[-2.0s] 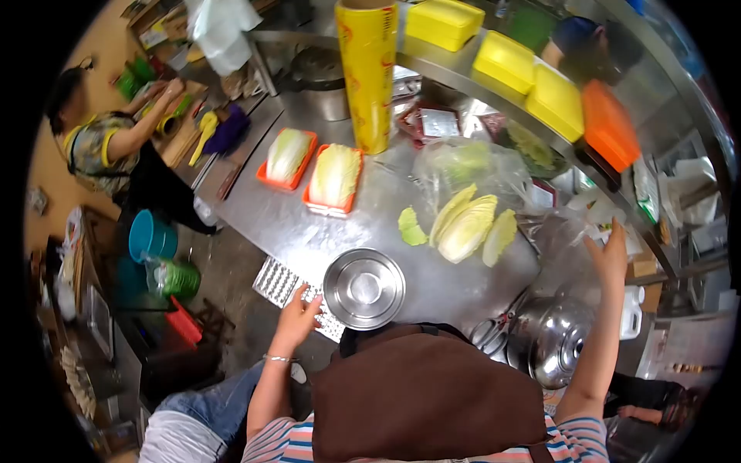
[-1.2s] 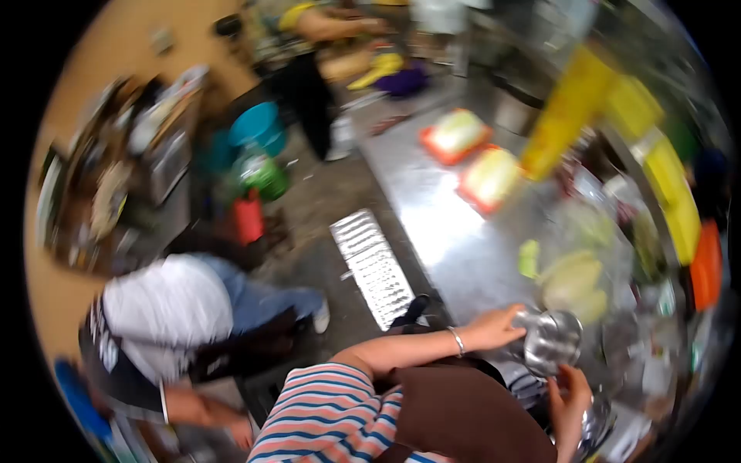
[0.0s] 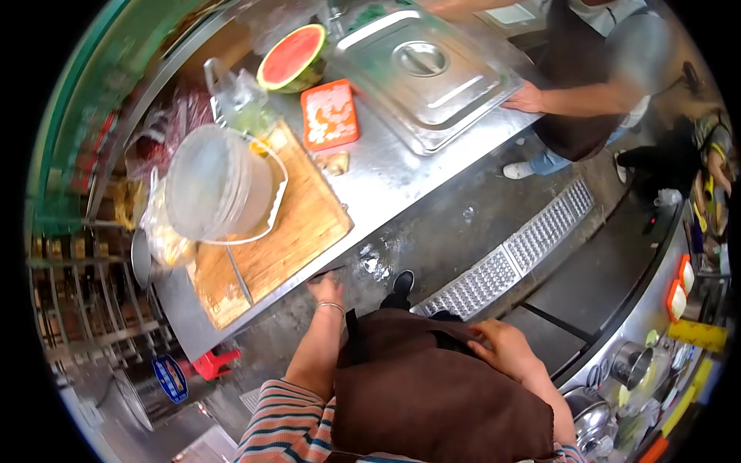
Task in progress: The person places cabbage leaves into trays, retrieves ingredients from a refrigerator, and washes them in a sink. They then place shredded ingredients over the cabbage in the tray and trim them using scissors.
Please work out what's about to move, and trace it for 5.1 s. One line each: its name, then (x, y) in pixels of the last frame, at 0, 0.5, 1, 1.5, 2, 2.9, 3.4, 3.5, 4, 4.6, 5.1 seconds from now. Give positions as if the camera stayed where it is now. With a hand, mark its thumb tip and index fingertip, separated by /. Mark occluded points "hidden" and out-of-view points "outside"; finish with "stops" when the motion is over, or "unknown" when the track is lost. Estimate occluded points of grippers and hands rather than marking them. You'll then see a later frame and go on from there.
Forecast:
stainless steel refrigerator door: (394, 240) (377, 224) (480, 241) (514, 216) stops
clear plastic bag: hidden hidden hidden (388, 116) (388, 116) (382, 123) (428, 185) (437, 190) (449, 206) (456, 235) (464, 248)
brown shredded ingredients: hidden hidden hidden hidden (368, 92) (404, 140) (424, 169) (435, 176) (449, 196) (457, 230) (468, 243)
left hand: (331, 273)/(319, 269) (325, 284)/(309, 271) (335, 289)/(349, 266) unknown
right hand: (471, 346)/(472, 331) (440, 364)/(443, 352) (493, 326)/(518, 318) unknown

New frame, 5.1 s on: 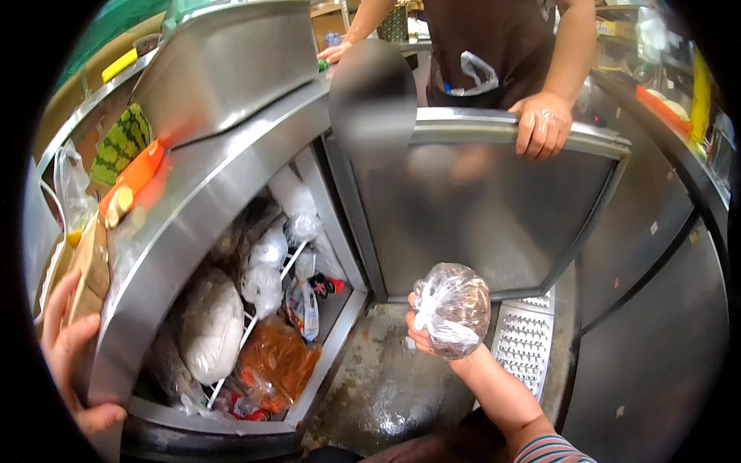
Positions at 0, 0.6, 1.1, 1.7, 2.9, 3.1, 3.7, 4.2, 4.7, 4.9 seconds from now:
stainless steel refrigerator door: (477, 206) (477, 206) (504, 210) (477, 308) (164, 428) stops
clear plastic bag: (450, 310) (653, 144) hidden hidden hidden hidden hidden hidden hidden hidden
brown shredded ingredients: (455, 311) (640, 190) hidden hidden hidden hidden hidden hidden hidden hidden
left hand: (123, 421)/(87, 320) (95, 407)/(81, 303) (505, 113)/(483, 98) (521, 199)/(493, 201) unknown
right hand: (451, 290)/(428, 289) (647, 110)/(624, 93) unknown

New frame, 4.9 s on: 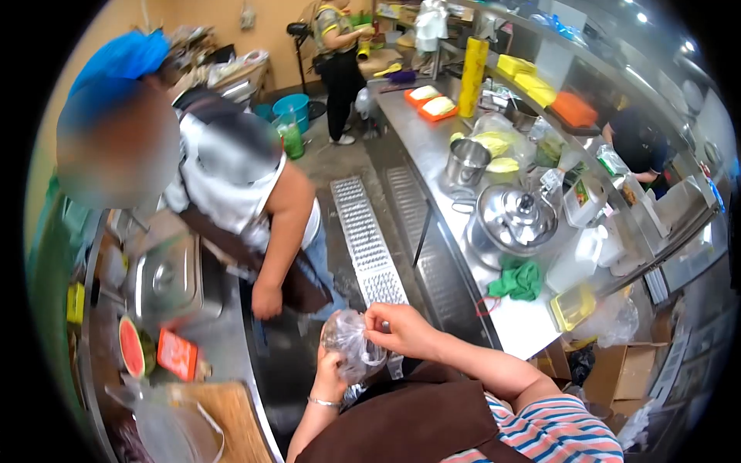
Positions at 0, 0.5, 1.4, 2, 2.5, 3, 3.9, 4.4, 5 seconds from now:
clear plastic bag: (353, 345) (426, 216) (393, 135) (397, 103) (431, 116) (425, 132) (478, 147) (499, 114) (490, 123)
brown shredded ingredients: (352, 347) (428, 228) (405, 144) (395, 111) (433, 123) (426, 137) (473, 153) stops
left hand: (346, 352)/(340, 314) (425, 214)/(422, 205) (394, 136)/(392, 133) (390, 95)/(387, 96) (423, 96)/(423, 101) (416, 132)/(432, 128) (480, 138)/(482, 141) (507, 97)/(510, 105) (487, 128)/(495, 135)
right hand: (369, 333)/(371, 325) (435, 203)/(434, 194) (397, 135)/(402, 131) (407, 107)/(411, 105) (424, 129)/(435, 127) (414, 135)/(432, 132) (463, 156)/(475, 158) (504, 119)/(505, 126) (479, 120)/(492, 116)

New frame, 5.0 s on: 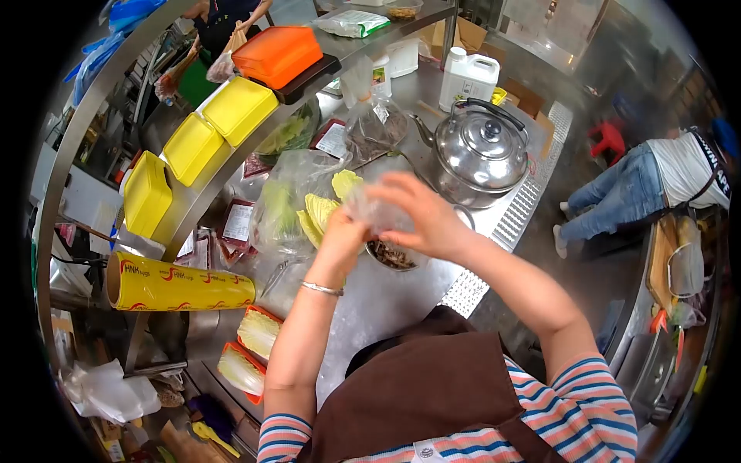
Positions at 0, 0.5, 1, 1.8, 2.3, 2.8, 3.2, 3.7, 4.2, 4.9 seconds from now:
small stainless steel pot: (396, 249) (396, 249) (401, 243) (476, 454) outside outside outside outside outside outside
clear plastic bag: (373, 205) (357, 307) hidden hidden hidden hidden hidden hidden hidden hidden
brown shredded ingredients: (393, 253) (393, 253) (397, 250) (467, 436) outside outside outside outside outside outside
left hand: (376, 211)/(376, 196) (348, 292)/(350, 276) (357, 211)/(330, 185) (456, 444)/(476, 423) outside outside outside outside outside outside
right hand: (391, 222)/(384, 194) (409, 284)/(398, 256) (431, 250)/(428, 241) outside/(489, 460) outside outside outside outside outside outside

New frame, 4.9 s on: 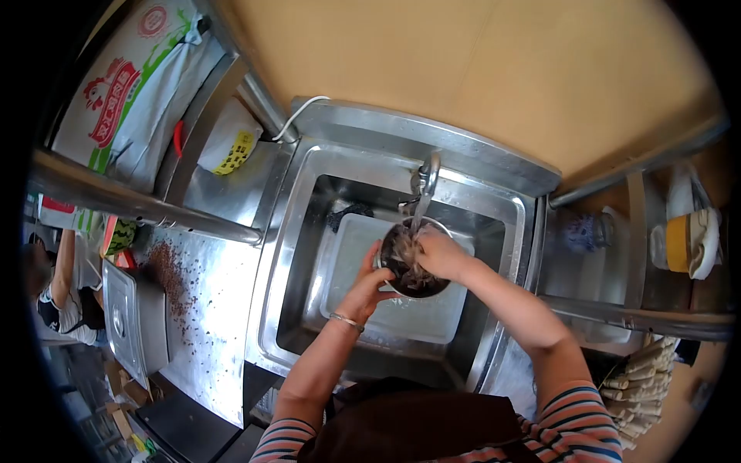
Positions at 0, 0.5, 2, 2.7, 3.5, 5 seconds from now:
small stainless steel pot: (417, 257) (426, 255) (405, 254) (365, 330) (382, 330) (368, 334)
brown shredded ingredients: (408, 259) (421, 274) (400, 265) (365, 331) (385, 319) (351, 337)
left hand: (393, 273)/(381, 243) (401, 272)/(388, 244) (384, 281)/(376, 249) (341, 358)/(340, 324) (360, 367)/(337, 323) (347, 374)/(314, 333)
right hand: (411, 254)/(404, 247) (410, 264)/(407, 254) (420, 267)/(412, 253) (442, 179)/(428, 187) (348, 341)/(354, 313) (345, 353)/(334, 329)

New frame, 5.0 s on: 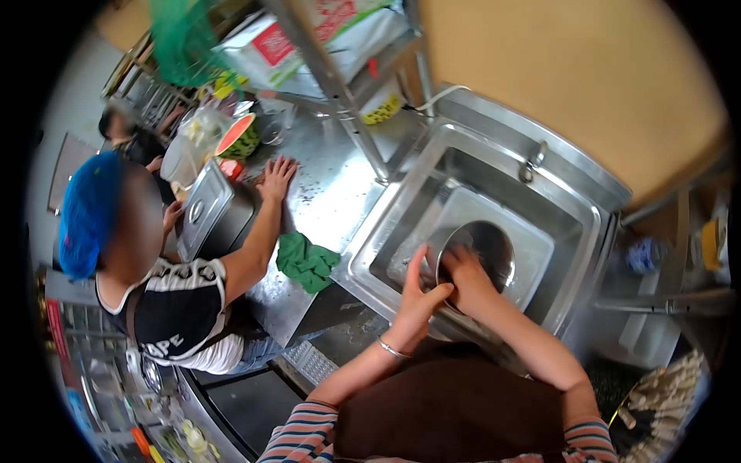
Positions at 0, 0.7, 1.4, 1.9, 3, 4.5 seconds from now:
small stainless steel pot: (474, 262) (476, 258) (522, 288) (494, 283) (504, 291) (485, 275)
brown shredded ingredients: (459, 262) hidden hidden (478, 289) hidden hidden
left hand: (449, 289)/(429, 250) (480, 303)/(454, 252) (514, 332)/(531, 287) (473, 298)/(455, 262) (504, 343)/(507, 293) (476, 312)/(446, 265)
right hand: (446, 277)/(442, 256) (465, 253)/(452, 247) (499, 279)/(485, 267) (470, 289)/(472, 266) (464, 292)/(448, 272) (467, 281)/(455, 265)

